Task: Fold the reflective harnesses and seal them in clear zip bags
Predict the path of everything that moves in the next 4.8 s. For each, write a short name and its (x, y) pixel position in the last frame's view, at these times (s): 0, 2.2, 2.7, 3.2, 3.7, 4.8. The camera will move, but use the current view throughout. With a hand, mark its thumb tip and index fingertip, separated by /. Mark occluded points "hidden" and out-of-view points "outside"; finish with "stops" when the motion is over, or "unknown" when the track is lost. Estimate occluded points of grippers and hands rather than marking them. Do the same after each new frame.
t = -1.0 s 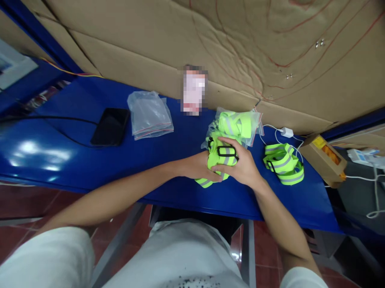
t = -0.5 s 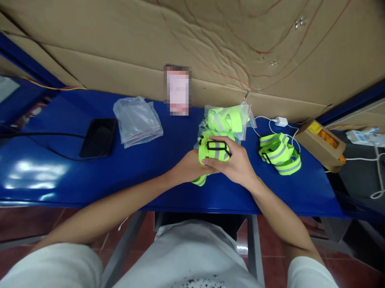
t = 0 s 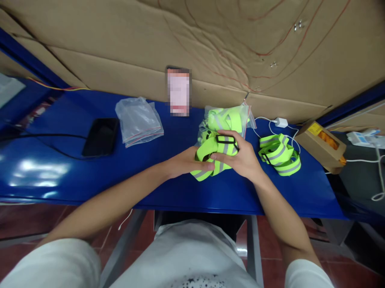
neon reflective harness: (215, 155) (210, 156) (217, 164) (216, 172) (213, 166) (213, 181)
left hand: (217, 168)/(216, 162) (223, 180)/(224, 167) (222, 193)/(225, 179) (219, 196)/(226, 185) (219, 198)/(223, 191) (193, 174)/(201, 156)
right hand: (211, 157)/(217, 133) (220, 160)/(207, 144) (218, 152)/(218, 142) (222, 155)/(217, 149) (204, 183)/(212, 147) (200, 196)/(218, 173)

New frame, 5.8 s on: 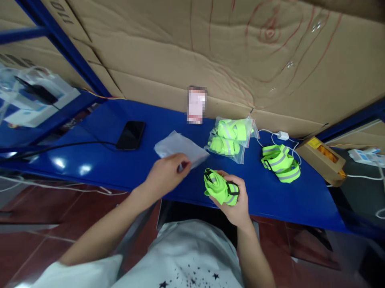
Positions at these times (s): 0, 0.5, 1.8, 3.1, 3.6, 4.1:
neon reflective harness: (221, 188) (219, 186) (229, 173) (213, 167) (203, 163) (209, 161)
clear zip bag: (182, 150) (192, 157) (219, 144) (189, 153) (188, 143) (211, 163)
clear zip bag: (178, 150) (182, 157) stops
left hand: (186, 163)/(186, 164) (201, 172)/(199, 174) (216, 186)/(212, 169) (219, 179)/(212, 165) (207, 169)/(200, 155) (225, 195)/(225, 176)
right hand: (211, 198)/(221, 180) (230, 193)/(215, 181) (224, 177)/(228, 162) (218, 174)/(226, 156) (212, 177)/(216, 158) (217, 167)/(219, 159)

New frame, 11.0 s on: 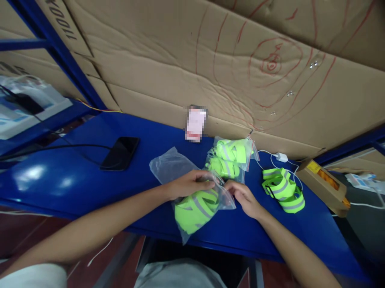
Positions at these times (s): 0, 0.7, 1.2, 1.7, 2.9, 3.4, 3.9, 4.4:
neon reflective harness: (196, 210) (195, 198) (194, 198) (197, 191) (200, 205) (201, 208) (201, 213) (202, 214)
clear zip bag: (202, 206) (199, 193) (198, 193) (200, 187) (203, 201) (203, 204) (204, 209) (205, 210)
left hand: (218, 185)/(220, 184) (209, 160)/(208, 168) (209, 163)/(210, 173) (205, 159)/(209, 167) (210, 173)/(214, 181) (212, 177)/(217, 185) (215, 183)/(218, 187) (214, 179)/(216, 182)
right hand: (232, 193)/(223, 196) (227, 188)/(224, 188) (228, 192)/(230, 198) (227, 189)/(228, 195) (224, 194)/(228, 197) (222, 195)/(227, 199) stops

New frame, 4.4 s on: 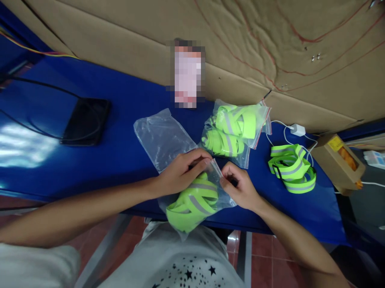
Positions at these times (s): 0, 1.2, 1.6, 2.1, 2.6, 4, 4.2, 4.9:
neon reflective harness: (192, 205) (193, 211) (194, 213) (193, 215) (214, 192) (232, 96) stops
neon reflective harness: (292, 168) (292, 168) (292, 168) (292, 168) (292, 168) (292, 168) (279, 174) (231, 195)
clear zip bag: (196, 200) (198, 207) (199, 208) (198, 210) (219, 190) (232, 94) stops
left hand: (210, 161)/(213, 164) (216, 174)/(218, 175) (216, 177)/(213, 184) (217, 180)/(210, 189) (208, 213)/(226, 168) (208, 161)/(212, 155) (207, 157)/(210, 154) (213, 216)/(231, 204)
right hand: (219, 179)/(224, 182) (219, 177)/(223, 182) (219, 175)/(221, 177) (219, 175)/(223, 180) (241, 164)/(239, 167) (302, 164)/(301, 152) unknown

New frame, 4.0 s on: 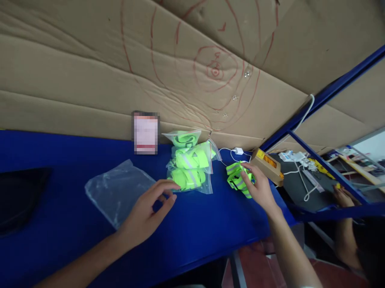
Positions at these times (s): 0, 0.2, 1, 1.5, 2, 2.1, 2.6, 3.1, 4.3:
neon reflective harness: (239, 178) (233, 187) (204, 222) (208, 228) (201, 225) (201, 223) (197, 223) (206, 247) (180, 219)
left hand: (176, 196)/(179, 190) (174, 192)/(177, 189) (191, 247)/(204, 227) (195, 249)/(201, 216) (194, 239)/(192, 233) (189, 235)/(191, 227) (187, 239)/(197, 233) (197, 254)/(211, 233) unknown

